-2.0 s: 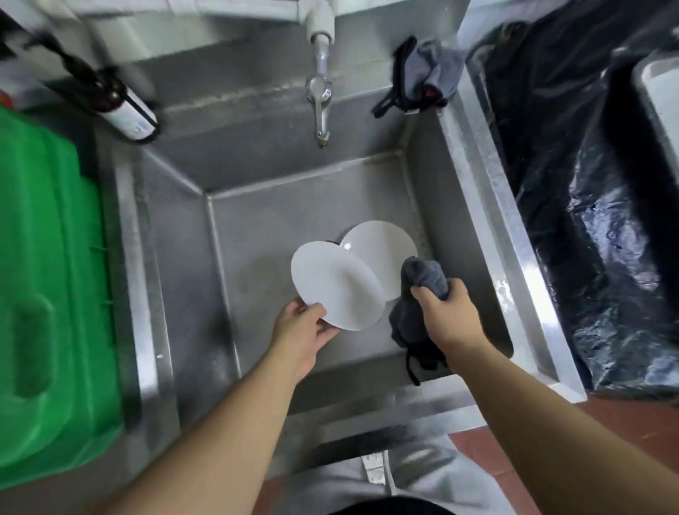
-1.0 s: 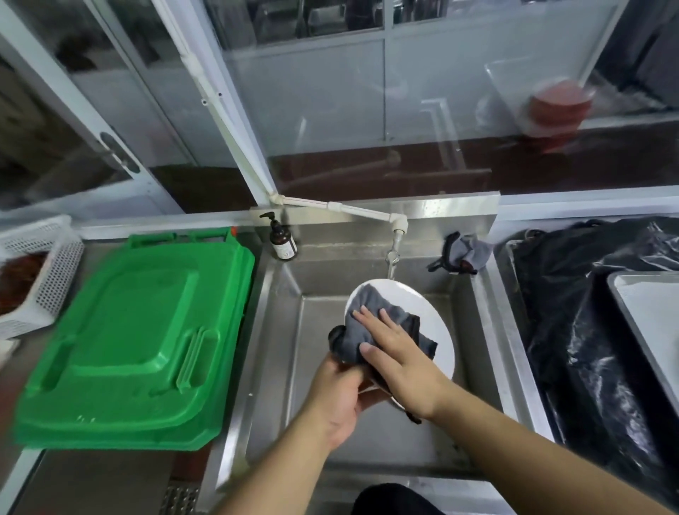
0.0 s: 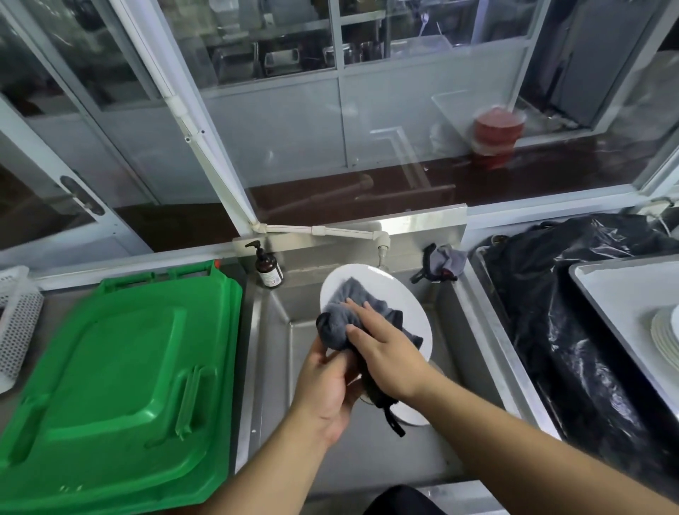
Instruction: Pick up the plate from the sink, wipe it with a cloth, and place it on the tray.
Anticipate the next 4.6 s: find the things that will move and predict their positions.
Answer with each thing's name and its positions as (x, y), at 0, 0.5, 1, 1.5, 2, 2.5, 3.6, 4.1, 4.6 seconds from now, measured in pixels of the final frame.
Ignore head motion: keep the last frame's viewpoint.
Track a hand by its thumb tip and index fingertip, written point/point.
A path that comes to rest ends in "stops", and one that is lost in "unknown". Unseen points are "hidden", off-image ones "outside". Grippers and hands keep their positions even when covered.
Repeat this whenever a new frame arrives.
white round plate: (382, 313) (385, 324) (382, 318) (374, 322) (368, 310) (368, 317) (373, 308) (377, 331) (372, 310)
dark grey cloth: (361, 324) (397, 289) (428, 316) (424, 309) (419, 325) (421, 313) (408, 347) (431, 315) (409, 347)
left hand: (362, 350)/(358, 315) (376, 367)/(370, 319) (372, 369)/(359, 319) (340, 317)/(349, 331) (348, 317)/(349, 316) (328, 298)/(336, 314) (334, 310)/(351, 321) (339, 314)/(346, 314) (348, 313)/(362, 315)
right hand: (349, 324)/(341, 296) (394, 275)/(392, 257) (419, 297)/(419, 310) (418, 289)/(417, 304) (412, 303)/(409, 313) (412, 294)/(411, 305) (409, 318)/(407, 329) (416, 297)/(416, 303) (407, 320)/(403, 331)

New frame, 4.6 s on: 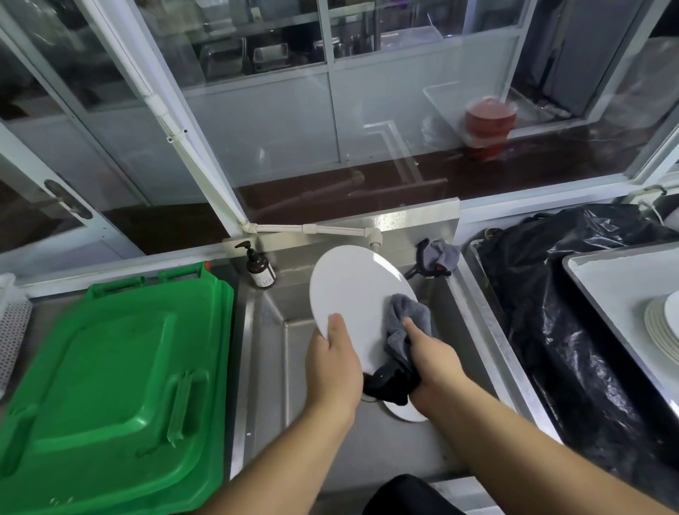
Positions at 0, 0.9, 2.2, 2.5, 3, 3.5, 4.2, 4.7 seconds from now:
white round plate: (361, 310) (362, 316) (374, 305) (372, 302) (375, 314) (386, 307) (369, 312) (352, 317)
dark grey cloth: (401, 346) (404, 350) (424, 329) (391, 337) (390, 291) (412, 339) (438, 331) (436, 324)
left hand: (336, 314)/(351, 315) (336, 319)/(355, 321) (347, 324)/(361, 315) (354, 329)/(366, 312) (374, 347)/(381, 318) (392, 367)/(386, 298) (313, 321)/(317, 318) (301, 324)/(309, 314)
right hand: (398, 319)/(394, 330) (402, 322)/(402, 336) (417, 306)/(418, 318) (379, 327)/(391, 300) (387, 271)/(400, 252) (389, 277)/(366, 304) (412, 298)/(398, 295) (447, 291)/(413, 295)

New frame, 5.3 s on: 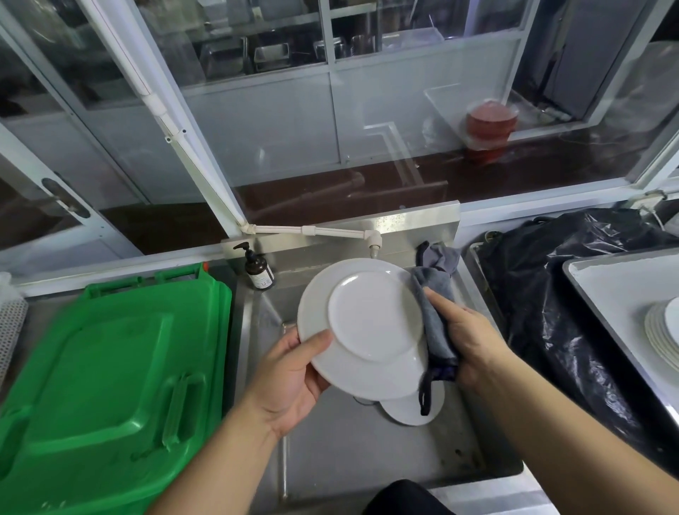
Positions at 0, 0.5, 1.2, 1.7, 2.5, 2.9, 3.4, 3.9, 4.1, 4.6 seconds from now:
white round plate: (365, 328) (366, 318) (365, 312) (369, 322) (368, 324) (368, 328) (366, 318) (368, 324) (363, 317) (381, 339)
dark grey cloth: (436, 324) (433, 335) (425, 334) (439, 325) (437, 331) (433, 341) (425, 340) (434, 333) (411, 338) (375, 292)
left hand: (330, 337)/(337, 316) (355, 343)/(348, 319) (344, 331)/(345, 310) (325, 318)/(335, 302) (332, 321)/(342, 309) (341, 330)/(349, 319) (357, 337)/(359, 320) (346, 337)/(358, 321) (360, 338)/(375, 322) (376, 356)/(388, 342)
right hand: (418, 293)/(407, 305) (422, 294)/(404, 306) (418, 295)/(397, 312) (417, 280)/(402, 297) (420, 287)/(404, 306) (421, 296)/(401, 314) (419, 292)/(406, 312) (423, 294)/(420, 312) (408, 317)/(407, 310) (374, 281)/(359, 269)

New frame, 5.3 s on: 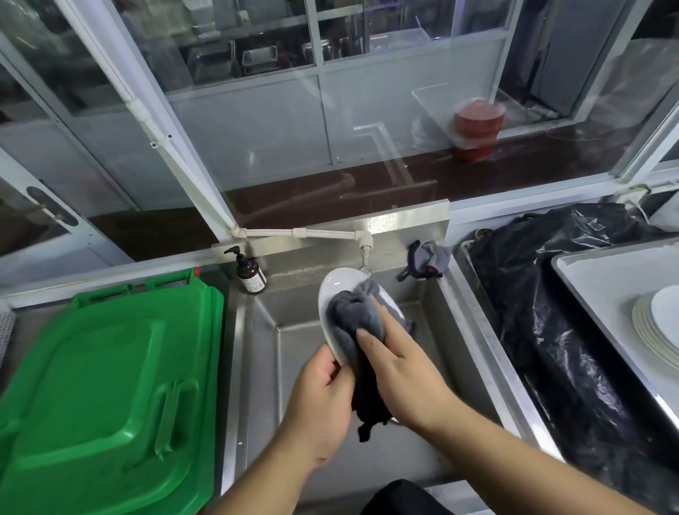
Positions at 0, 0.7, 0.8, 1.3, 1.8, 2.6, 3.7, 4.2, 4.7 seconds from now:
white round plate: (359, 313) (371, 315) (371, 317) (380, 322) (389, 367) outside outside outside outside
dark grey cloth: (361, 334) (391, 301) (393, 316) (442, 366) (473, 409) outside hidden hidden outside
left hand: (357, 357)/(372, 338) (385, 377)/(386, 391) (375, 379)/(383, 372) (391, 390)/(390, 343) (326, 373)/(340, 359) (509, 479)/(543, 483) outside unknown
right hand: (362, 329)/(349, 297) (378, 264)/(367, 281) (374, 267)/(361, 290) (420, 340)/(429, 338) (442, 382)/(468, 400) outside unknown

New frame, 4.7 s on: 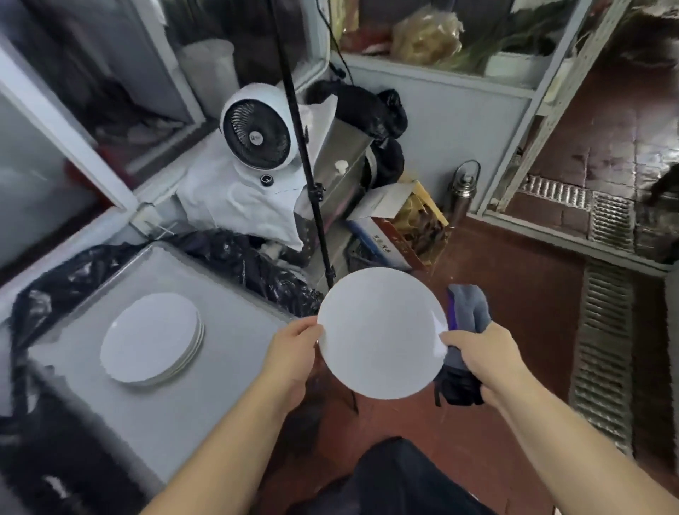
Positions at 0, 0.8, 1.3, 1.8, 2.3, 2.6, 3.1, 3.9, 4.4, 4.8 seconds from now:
white round plate: (382, 332) (187, 369) (153, 340) (149, 332) (147, 332) (143, 330) (148, 332) (148, 332) (148, 332) hidden
dark grey cloth: (465, 338) (244, 312) (202, 293) (194, 292) (185, 292) (187, 288) (197, 323) (216, 420) outside outside
left hand: (320, 335)/(337, 324) (134, 415)/(131, 404) (105, 382)/(109, 373) (102, 368)/(111, 366) (101, 369)/(109, 368) (95, 370)/(100, 364) (122, 408)/(118, 399) outside outside outside
right hand: (441, 337)/(456, 333) (236, 334)/(247, 325) (197, 306)/(203, 297) (195, 299)/(198, 296) (197, 298)/(197, 295) (188, 298)/(199, 297) (212, 321)/(213, 318) (239, 397)/(229, 400) outside outside

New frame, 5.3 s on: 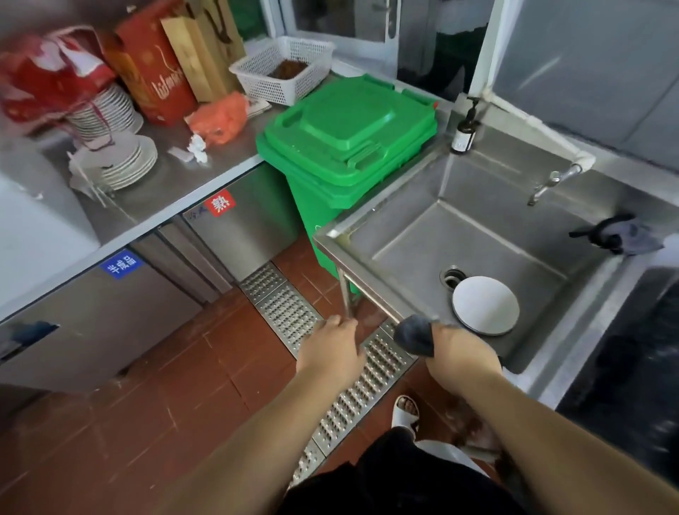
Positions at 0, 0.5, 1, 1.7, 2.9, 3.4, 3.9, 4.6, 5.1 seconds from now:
white round plate: (485, 305) (485, 305) (485, 305) (485, 305) (487, 301) (484, 288) (486, 238) (492, 149) (488, 122)
dark grey cloth: (415, 336) (464, 278) (511, 281) (506, 314) (507, 335) (509, 325) (520, 268) (479, 162) (530, 128)
left hand: (363, 342)/(354, 323) (407, 265)/(403, 255) (428, 249)/(431, 246) (451, 284)/(450, 284) (456, 295)/(458, 292) (462, 286)/(463, 281) (463, 242)/(467, 235) (468, 163)/(482, 147) (469, 145)/(490, 117)
right hand: (439, 352)/(435, 336) (482, 288)/(480, 285) (507, 290)/(517, 292) (499, 312)/(507, 318) (501, 331)/(507, 338) (504, 322)/(515, 328) (522, 264)/(526, 265) (473, 156)/(483, 141) (525, 117)/(552, 103)

